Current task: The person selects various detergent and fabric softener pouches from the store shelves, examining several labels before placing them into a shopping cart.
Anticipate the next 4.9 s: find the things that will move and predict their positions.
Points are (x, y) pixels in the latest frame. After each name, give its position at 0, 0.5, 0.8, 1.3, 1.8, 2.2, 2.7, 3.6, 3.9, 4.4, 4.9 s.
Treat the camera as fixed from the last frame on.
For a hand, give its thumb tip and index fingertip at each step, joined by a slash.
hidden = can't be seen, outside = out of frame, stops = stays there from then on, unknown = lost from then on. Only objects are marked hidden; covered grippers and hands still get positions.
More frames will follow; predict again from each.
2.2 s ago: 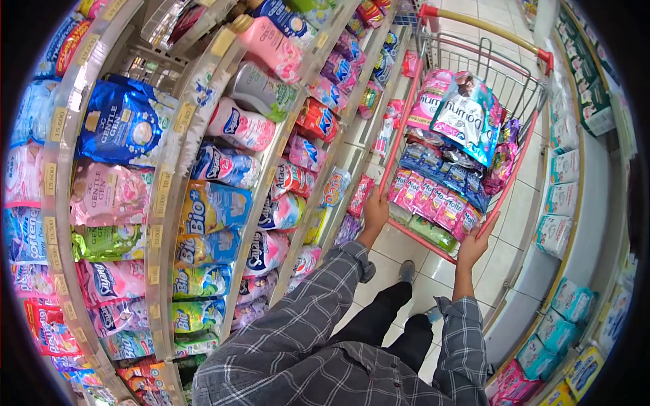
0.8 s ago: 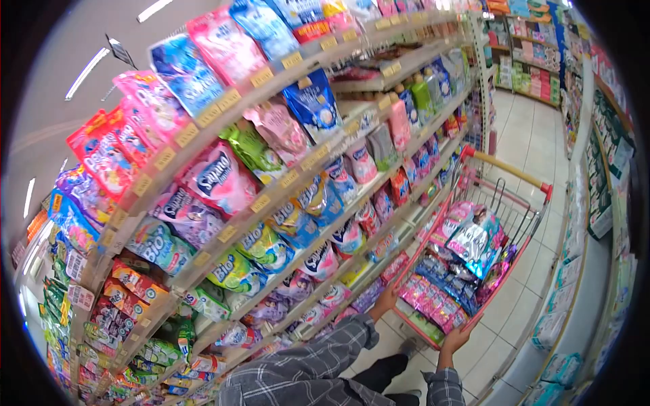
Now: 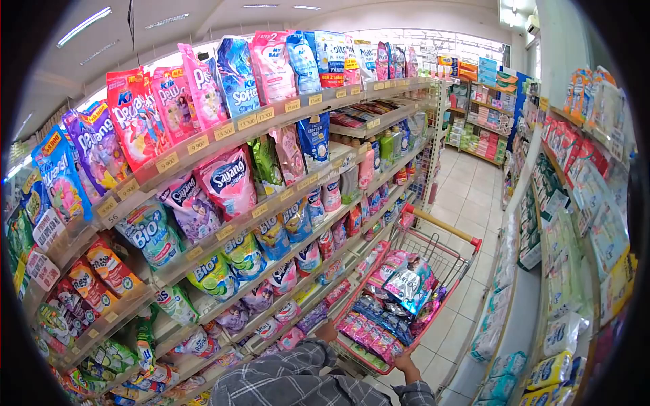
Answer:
red shopping cart: (406, 294) (409, 287) (410, 285) (409, 283) (403, 282) (406, 284) (405, 284) (407, 276) (407, 272) (410, 274) (411, 269)
left hand: (335, 331)/(329, 318) (341, 328)/(330, 316) (344, 323)/(335, 312) (345, 318)/(338, 310) (350, 329)/(336, 329) (351, 323)/(346, 326) (354, 318)/(342, 315) (355, 319)/(335, 306) (338, 215)/(333, 211) (300, 48)/(285, 55) (288, 39)/(279, 48)
right hand: (389, 356)/(405, 345) (393, 352)/(400, 350) (393, 348)/(412, 341) (396, 349)/(402, 346) (427, 319)/(432, 314) (432, 309)/(432, 310) (428, 296)/(435, 285) (439, 281)/(450, 265) (449, 282)/(463, 267) (447, 278)/(464, 265) (446, 278)/(465, 264)

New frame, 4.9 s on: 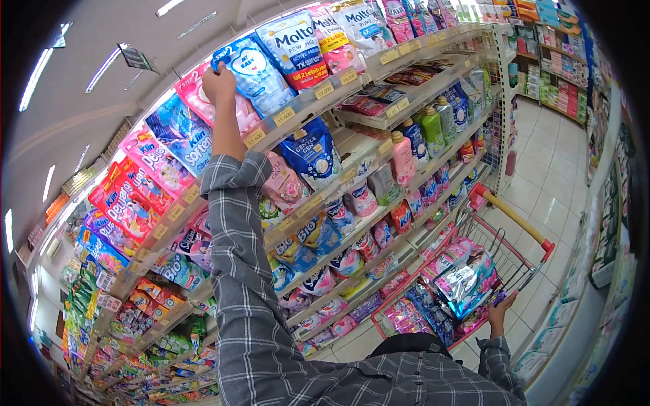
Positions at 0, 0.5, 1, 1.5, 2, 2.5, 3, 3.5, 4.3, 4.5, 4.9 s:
blue My Baby pouch: (254, 74) (251, 75) (236, 65) (350, 159) (415, 255) (427, 313) (479, 294) stops
left hand: (222, 62)/(221, 74) (211, 68)/(214, 72) (188, 49)/(194, 49) (305, 114)/(314, 109) (397, 218)/(404, 216) (432, 302)/(434, 301) (484, 272)/(485, 277) (489, 279)/(486, 276) (488, 291)/(497, 279) (478, 293)/(484, 278) (397, 323)/(404, 310)
right hand: (491, 303)/(517, 291) (493, 303)/(518, 290) (493, 301)/(518, 288) (439, 277)/(462, 225) (414, 299)/(418, 281) (426, 330)/(431, 323) (479, 301)/(489, 305) (463, 306)/(481, 301) (454, 317)/(474, 300) (455, 319)/(475, 301) (453, 327)/(470, 308)

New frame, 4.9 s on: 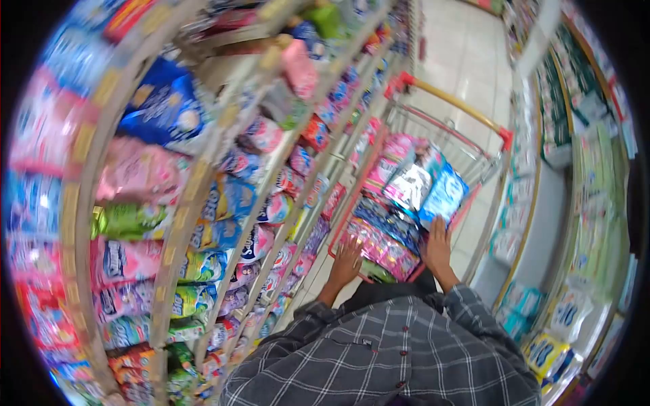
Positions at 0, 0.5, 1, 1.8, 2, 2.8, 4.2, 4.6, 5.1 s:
pink My Baby pouch: (49, 127) (49, 127) (51, 104) (248, 233) (324, 261) (330, 253) (421, 230) (442, 197) (446, 200)
left hand: (361, 260)/(362, 243) (339, 281)/(340, 267) (323, 312)/(318, 306) (244, 252)/(293, 235) (314, 224)/(356, 220) (345, 234)/(381, 233) (420, 215)/(422, 214) (433, 185)/(439, 173) (418, 216)/(428, 208)
right hand: (424, 245)/(437, 220) (114, 140)/(105, 102) (38, 117)/(53, 87) (236, 236)/(237, 220) (315, 273)/(311, 259) (305, 265)/(320, 223) (445, 222)/(440, 218) (459, 189)/(463, 185) (441, 204)/(451, 193)

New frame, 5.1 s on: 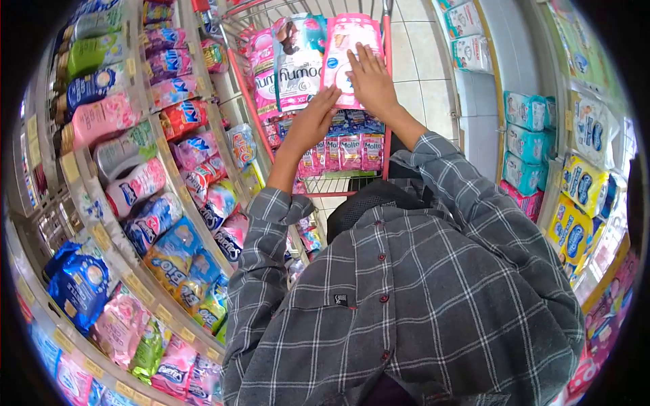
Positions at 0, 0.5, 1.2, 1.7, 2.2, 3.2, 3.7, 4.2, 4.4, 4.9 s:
red shopping cart: (320, 91) (320, 91) (320, 91) (320, 91) (320, 91) (324, 93) (318, 107) (328, 113) (330, 114) (330, 120)
pink My Baby pouch: (353, 61) (353, 75) stops
left hand: (331, 108)/(336, 90) (351, 149)/(343, 125) (337, 144)/(330, 123) (323, 138)/(310, 123) (308, 159)/(297, 146) (297, 164)/(294, 159) (325, 193)/(315, 181) (333, 199)/(319, 184) (337, 200)/(324, 183) (329, 200)/(327, 185)
right hand: (350, 71)/(352, 50) (348, 149)/(348, 124) (342, 139)/(358, 116) (337, 130)/(350, 112) (345, 135)/(353, 108) (382, 142)/(392, 136) (386, 162)/(393, 158) (386, 176)/(390, 172) (389, 177)/(393, 171) (389, 178)/(395, 177)

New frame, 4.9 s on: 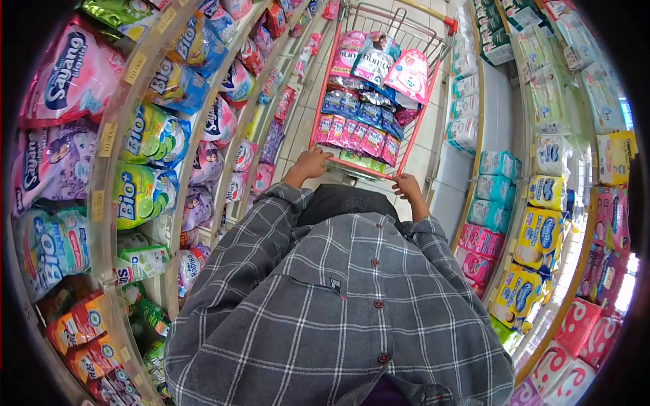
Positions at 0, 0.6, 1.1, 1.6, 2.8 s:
right hand: (392, 174)/(394, 180) (393, 178)/(395, 184) (394, 181)/(399, 187) (365, 125)/(377, 112) (364, 138)/(366, 122)

